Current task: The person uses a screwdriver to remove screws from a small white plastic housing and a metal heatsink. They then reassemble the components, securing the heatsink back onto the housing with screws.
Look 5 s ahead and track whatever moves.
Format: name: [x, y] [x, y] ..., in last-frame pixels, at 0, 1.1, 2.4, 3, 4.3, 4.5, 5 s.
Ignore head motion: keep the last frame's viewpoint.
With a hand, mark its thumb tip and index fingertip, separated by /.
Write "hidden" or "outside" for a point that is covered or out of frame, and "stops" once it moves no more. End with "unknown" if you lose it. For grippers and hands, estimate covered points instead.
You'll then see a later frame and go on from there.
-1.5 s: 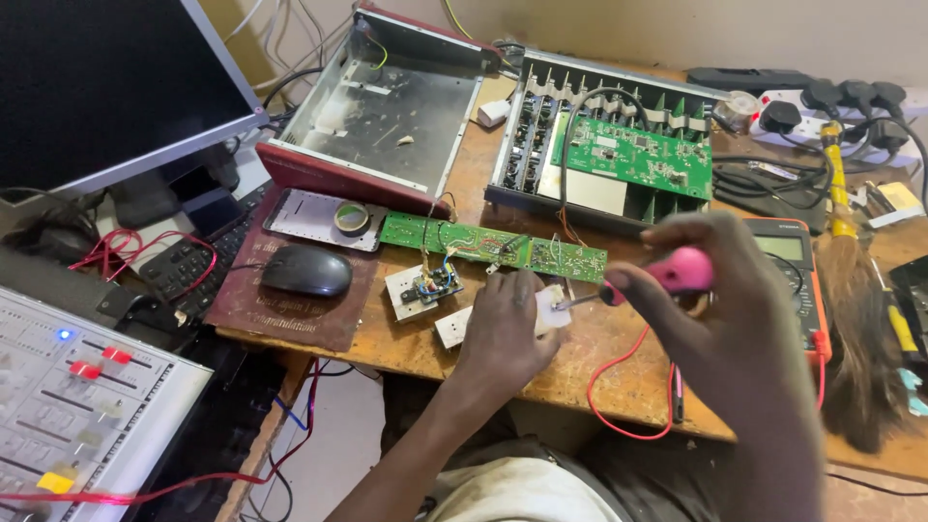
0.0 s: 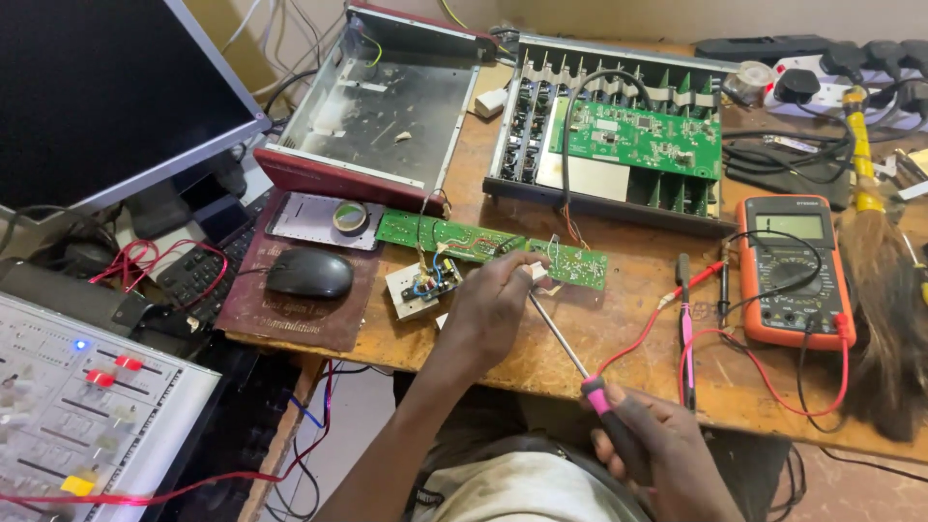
finned metal heatsink with wires: [536, 274] [532, 280] [536, 288] stops
left hand: [523, 267]/[551, 264] [521, 256]/[528, 285] [526, 262]/[531, 295] [525, 264]/[546, 282] [533, 270]/[547, 296] stops
right hand: [612, 389]/[597, 411] [602, 401]/[617, 384] [596, 422]/[618, 403] [584, 435]/[613, 414] [616, 411]/[597, 397] [587, 430]/[602, 409] [608, 390]/[601, 390]

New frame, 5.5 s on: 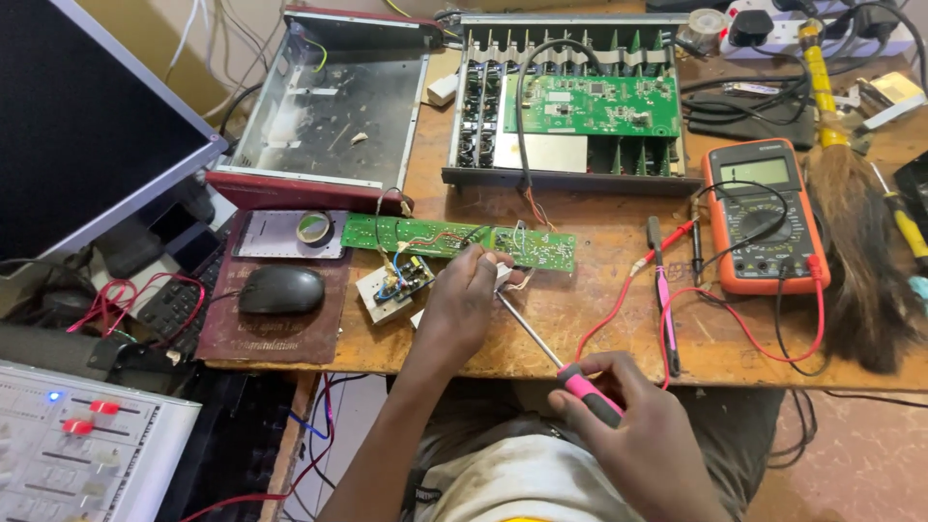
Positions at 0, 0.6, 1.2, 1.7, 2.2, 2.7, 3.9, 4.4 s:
pink and black screwdriver: [573, 380] [572, 381] [610, 368] [578, 277] [603, 208] [613, 188] [539, 270] [553, 288]
finned metal heatsink with wires: [502, 274] [506, 275] [501, 279] [515, 301] [529, 294] [549, 287] stops
whitish metal heatsink with holes: [416, 319] [416, 319] [416, 319] [416, 319] [416, 319] [416, 319] [438, 318] [465, 305]
left hand: [486, 255]/[514, 267] [490, 253]/[518, 266] [487, 256]/[516, 272] [537, 315]/[512, 273] [542, 303]/[539, 266] [518, 336]/[523, 293] [459, 338]/[443, 299] [506, 334]/[475, 279]
right hand: [555, 400]/[577, 384] [568, 370]/[550, 392] [599, 393]/[593, 385] [545, 298]/[556, 277] [571, 228]/[581, 218] [578, 203]/[590, 192] [512, 299]/[520, 289] [518, 307]/[528, 294]

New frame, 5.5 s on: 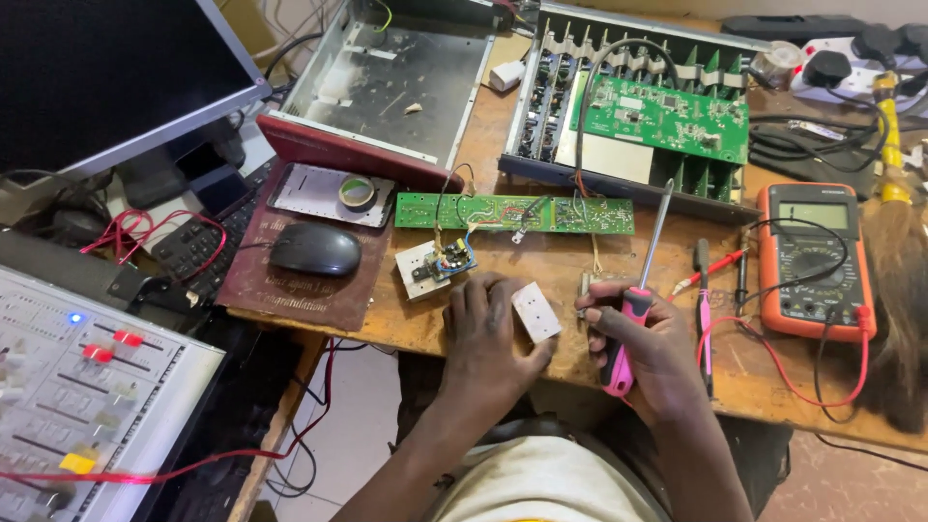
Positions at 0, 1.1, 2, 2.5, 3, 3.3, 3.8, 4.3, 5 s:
pink and black screwdriver: [635, 302] [608, 306] [612, 303] [604, 303] [611, 307] [610, 308] [607, 302] [615, 293] [590, 301]
whitish metal heatsink with holes: [535, 312] [544, 315] [549, 309] [548, 314] [545, 316] [548, 320] [541, 313] [517, 290] [521, 286]
left hand: [551, 349]/[517, 293] [554, 353]/[527, 290] [562, 334]/[551, 287] [559, 346]/[555, 292] [563, 357]/[552, 280] [566, 359]/[553, 290] [562, 352]/[542, 272] [529, 331]/[511, 260] [532, 325]/[508, 253]
right hand: [590, 315]/[590, 295] [562, 309]/[573, 304] [572, 300]/[582, 300] [568, 295]/[577, 300] [566, 307]/[581, 295] [569, 302]/[581, 301] [571, 301]/[576, 289] [589, 315]/[582, 295] [575, 311]/[586, 310]

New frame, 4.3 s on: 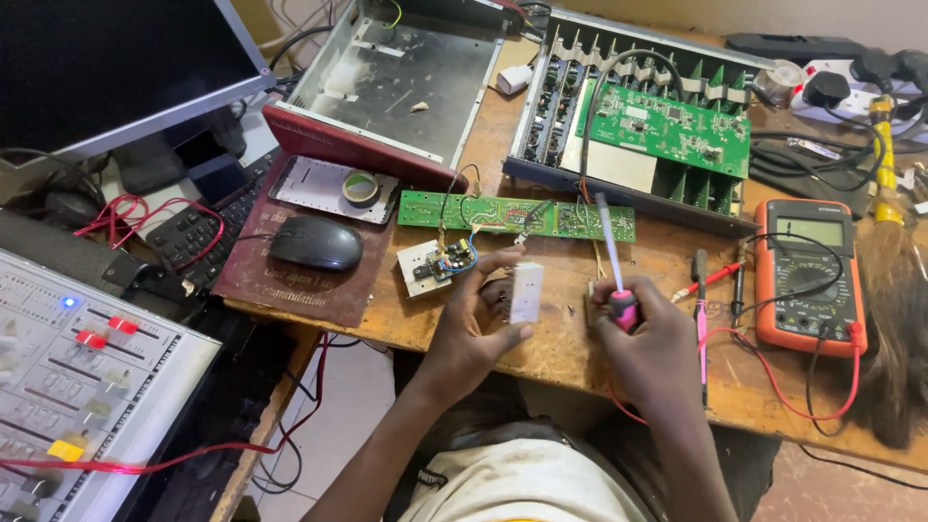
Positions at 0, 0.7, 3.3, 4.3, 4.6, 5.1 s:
pink and black screwdriver: [622, 300] [596, 307] [597, 292] [607, 327] [617, 331] [613, 323]
left hand: [536, 335]/[521, 262] [540, 329]/[518, 255] [410, 182]/[414, 193] [418, 192]/[419, 202] [414, 187]/[422, 193] [424, 191]/[423, 191]
right hand: [595, 321]/[589, 301] [580, 317]/[591, 316] [578, 306]/[579, 301] [583, 331]/[587, 319] [588, 338]/[594, 320] [588, 327]/[589, 312]

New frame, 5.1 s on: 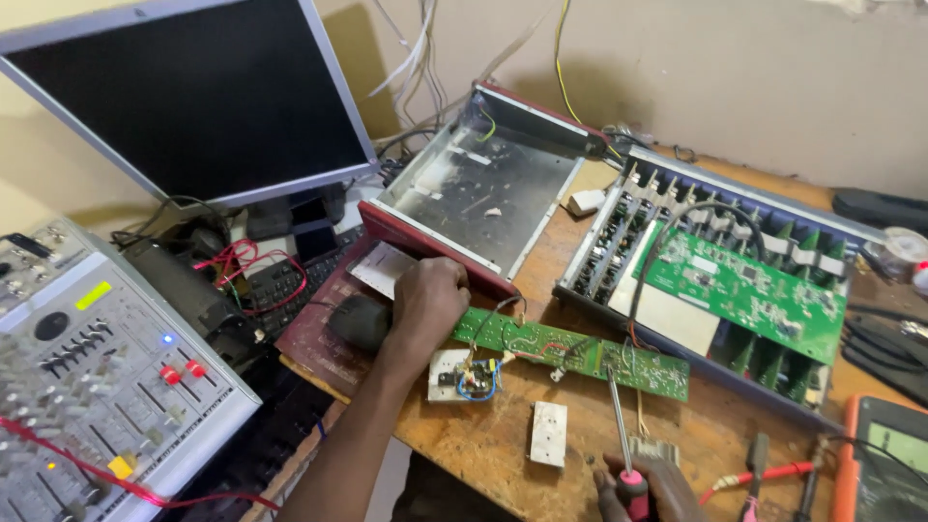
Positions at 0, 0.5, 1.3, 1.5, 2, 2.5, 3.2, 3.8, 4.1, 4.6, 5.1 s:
pink and black screwdriver: [631, 480] [629, 481] [629, 461] [643, 469] [639, 475] [643, 476] [665, 472] outside outside outside [694, 491]
left hand: [464, 293]/[465, 292] [462, 299]/[470, 289] [463, 292]/[468, 291] [459, 293]/[467, 288] [458, 292]/[465, 295] [460, 295]/[467, 298] [534, 436]/[532, 420] [549, 477]/[532, 431] [550, 478]/[536, 432] [555, 479]/[541, 429] [550, 400]/[544, 373]
right hand: [601, 475]/[607, 457] [597, 475]/[604, 459] [600, 466]/[619, 442] [615, 468]/[633, 445] [607, 471]/[623, 445] [611, 475]/[629, 452] [680, 514]/[725, 493] outside outside outside [749, 473]/[852, 517]

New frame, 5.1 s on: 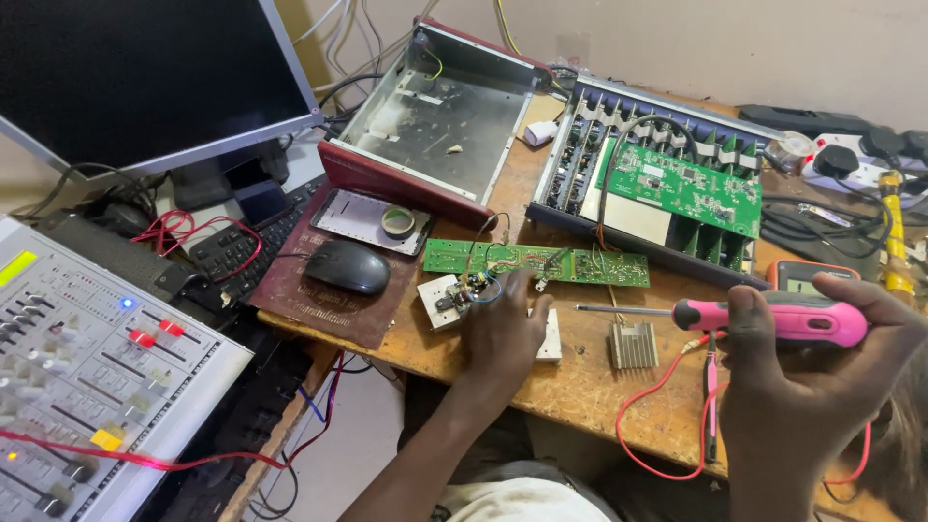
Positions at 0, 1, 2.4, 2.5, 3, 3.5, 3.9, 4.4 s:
pink and black screwdriver: [700, 315] [706, 326] [712, 338] [713, 336] [711, 336] [719, 338] [716, 337] [662, 323]
whitish metal heatsink with holes: [550, 336] [550, 336] [538, 341] [542, 340] [534, 339] [535, 346] [535, 346] [529, 341]
small transistor on black wires: [541, 284] [541, 284] [541, 284] [541, 284] [541, 284] [542, 305] [544, 322] [540, 329]
left hand: [545, 300]/[536, 278] [546, 321]/[560, 320] [551, 362]/[527, 310] [530, 358]/[537, 311] [514, 319]/[523, 296] [542, 291]/[531, 297] [518, 331]/[539, 329] [516, 333]/[524, 293]
right hand: [744, 286]/[825, 291] [755, 294]/[825, 299] [766, 311]/[828, 309] [772, 309]/[830, 309] [769, 309]/[829, 305] [777, 312]/[833, 315] [772, 310]/[831, 312] [699, 291]/[757, 288]

